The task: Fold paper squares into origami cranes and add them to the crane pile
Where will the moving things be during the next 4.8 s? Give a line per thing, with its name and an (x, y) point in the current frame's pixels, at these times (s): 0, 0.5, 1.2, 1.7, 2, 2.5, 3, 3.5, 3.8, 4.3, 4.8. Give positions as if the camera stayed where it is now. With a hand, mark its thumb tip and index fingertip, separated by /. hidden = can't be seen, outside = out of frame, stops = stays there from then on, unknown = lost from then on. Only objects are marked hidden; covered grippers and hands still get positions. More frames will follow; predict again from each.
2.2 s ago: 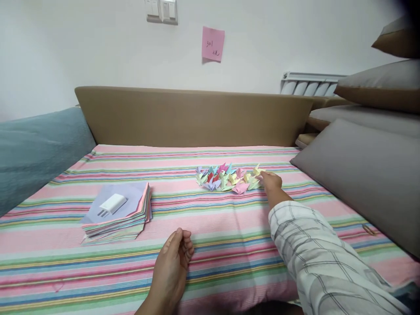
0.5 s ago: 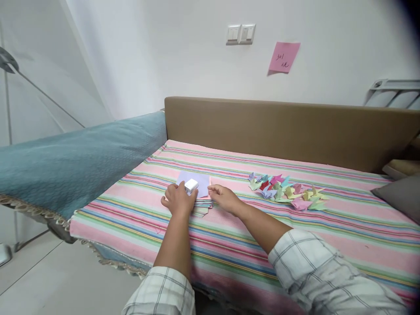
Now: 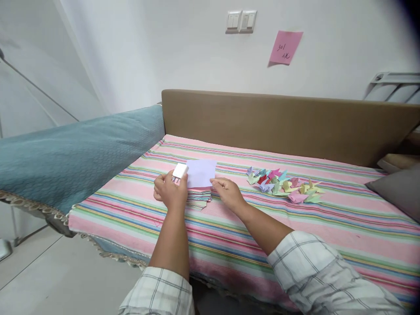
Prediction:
white USB wall charger: (180, 171) (199, 181) stops
lavender paper square: (200, 173) (252, 217) (272, 233) (269, 238) (264, 234) (261, 228) (261, 225) stops
left hand: (185, 176)/(176, 171) (213, 186)/(203, 174) (264, 248)/(275, 239) (258, 250)/(262, 234) (249, 242)/(248, 234) (244, 235)/(236, 231) (242, 225)/(233, 227) (278, 267)/(277, 240) (282, 275)/(271, 236) (270, 265)/(274, 237) (279, 272)/(272, 237)
right hand: (213, 182)/(207, 184) (280, 229)/(271, 225) (292, 249)/(282, 229) (291, 249)/(277, 235) (291, 249)/(281, 242) (290, 248)/(286, 247) (287, 236)/(292, 246) (283, 233)/(290, 242) (285, 229)/(287, 233) (267, 267)/(269, 235) (279, 249)/(276, 236)

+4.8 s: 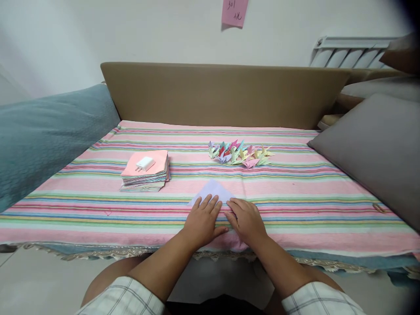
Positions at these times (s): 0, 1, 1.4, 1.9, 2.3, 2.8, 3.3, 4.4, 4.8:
left hand: (227, 230)/(223, 203) (201, 211)/(198, 198) (226, 244)/(228, 214) (216, 242)/(221, 213) (201, 236)/(205, 210) (196, 205)/(193, 192) (195, 204)/(195, 199) (214, 223)/(212, 207) (202, 210)/(207, 204)
right hand: (227, 212)/(226, 201) (239, 202)/(239, 206) (221, 222)/(216, 205) (229, 211)/(227, 196) (238, 205)/(235, 195) (235, 203)/(236, 192) (237, 203)/(235, 200) (230, 205)/(225, 209) (227, 211)/(221, 212)

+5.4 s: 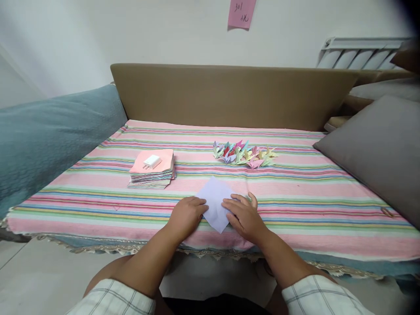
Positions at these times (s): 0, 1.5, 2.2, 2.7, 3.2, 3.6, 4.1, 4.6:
lavender paper square: (216, 203) (214, 204) (213, 196) (214, 193) stops
left hand: (203, 211)/(209, 209) (198, 223)/(198, 202) (194, 205)/(189, 208) (193, 199)/(187, 205) (206, 208)/(212, 198) (222, 226)/(220, 202) unknown
right hand: (228, 213)/(221, 205) (237, 211)/(229, 203) (236, 204)/(234, 203) (234, 197)/(238, 203) (234, 198)/(238, 200) (231, 203)/(229, 199) (232, 207)/(227, 197) (237, 202)/(232, 197)

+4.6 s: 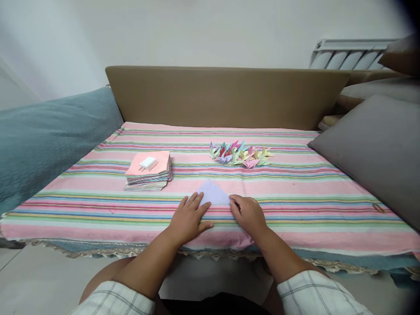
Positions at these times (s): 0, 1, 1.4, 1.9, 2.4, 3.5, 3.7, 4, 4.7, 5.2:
lavender paper square: (211, 193) (210, 193) (210, 195) (211, 205) (211, 206) (215, 199) (216, 200) (216, 197) (214, 205) (213, 204)
left hand: (211, 225)/(210, 204) (191, 205)/(191, 194) (188, 204)/(191, 200) (187, 205)/(194, 206) (196, 212)/(195, 206) (201, 217)/(211, 206) (201, 214)/(210, 207) (202, 213)/(212, 208) (201, 224)/(205, 202) (207, 234)/(210, 204)
right hand: (233, 202)/(229, 197) (230, 203)/(230, 195) (234, 204)/(229, 203) (234, 204)/(229, 205) (229, 205)/(229, 205) (228, 209)/(230, 215) (234, 201)/(233, 200) (219, 218)/(213, 204) (228, 216)/(224, 203) (225, 219)/(225, 203)

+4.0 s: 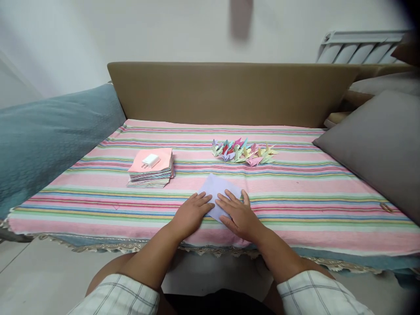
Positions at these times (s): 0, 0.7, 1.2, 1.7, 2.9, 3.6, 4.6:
lavender paper square: (219, 194) (216, 203) (216, 201) (216, 199) (214, 188) (215, 191) (214, 204)
left hand: (204, 211)/(214, 206) (203, 222)/(208, 199) (209, 232)/(213, 202) (199, 204)/(196, 202) (222, 222)/(222, 199) (196, 202)/(193, 194) (204, 210)/(207, 199)
right hand: (221, 215)/(216, 201) (230, 214)/(227, 201) (228, 217)/(227, 201) (232, 205)/(232, 200) (219, 217)/(214, 198) (235, 200)/(235, 189) (228, 207)/(226, 200)

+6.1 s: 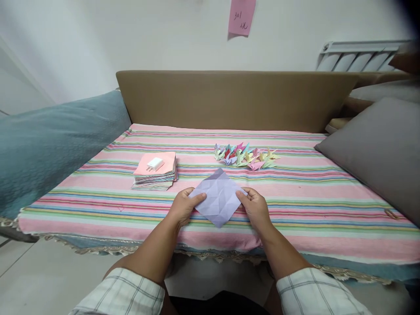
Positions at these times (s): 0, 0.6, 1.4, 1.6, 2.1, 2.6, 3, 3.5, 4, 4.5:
left hand: (206, 194)/(202, 194) (208, 197)/(207, 197) (211, 202)/(207, 192) (214, 207)/(212, 200) (214, 216)/(212, 209) (214, 210)/(217, 209) (220, 213)/(219, 213) (217, 213)/(215, 193) stops
right hand: (239, 191)/(239, 188) (215, 215)/(215, 203) (220, 206)/(218, 200) (220, 206)/(218, 200) (221, 206)/(218, 199) (225, 204)/(220, 197) (224, 206)/(218, 201) (235, 197)/(241, 184) (227, 203)/(225, 193) (228, 202)/(224, 194)

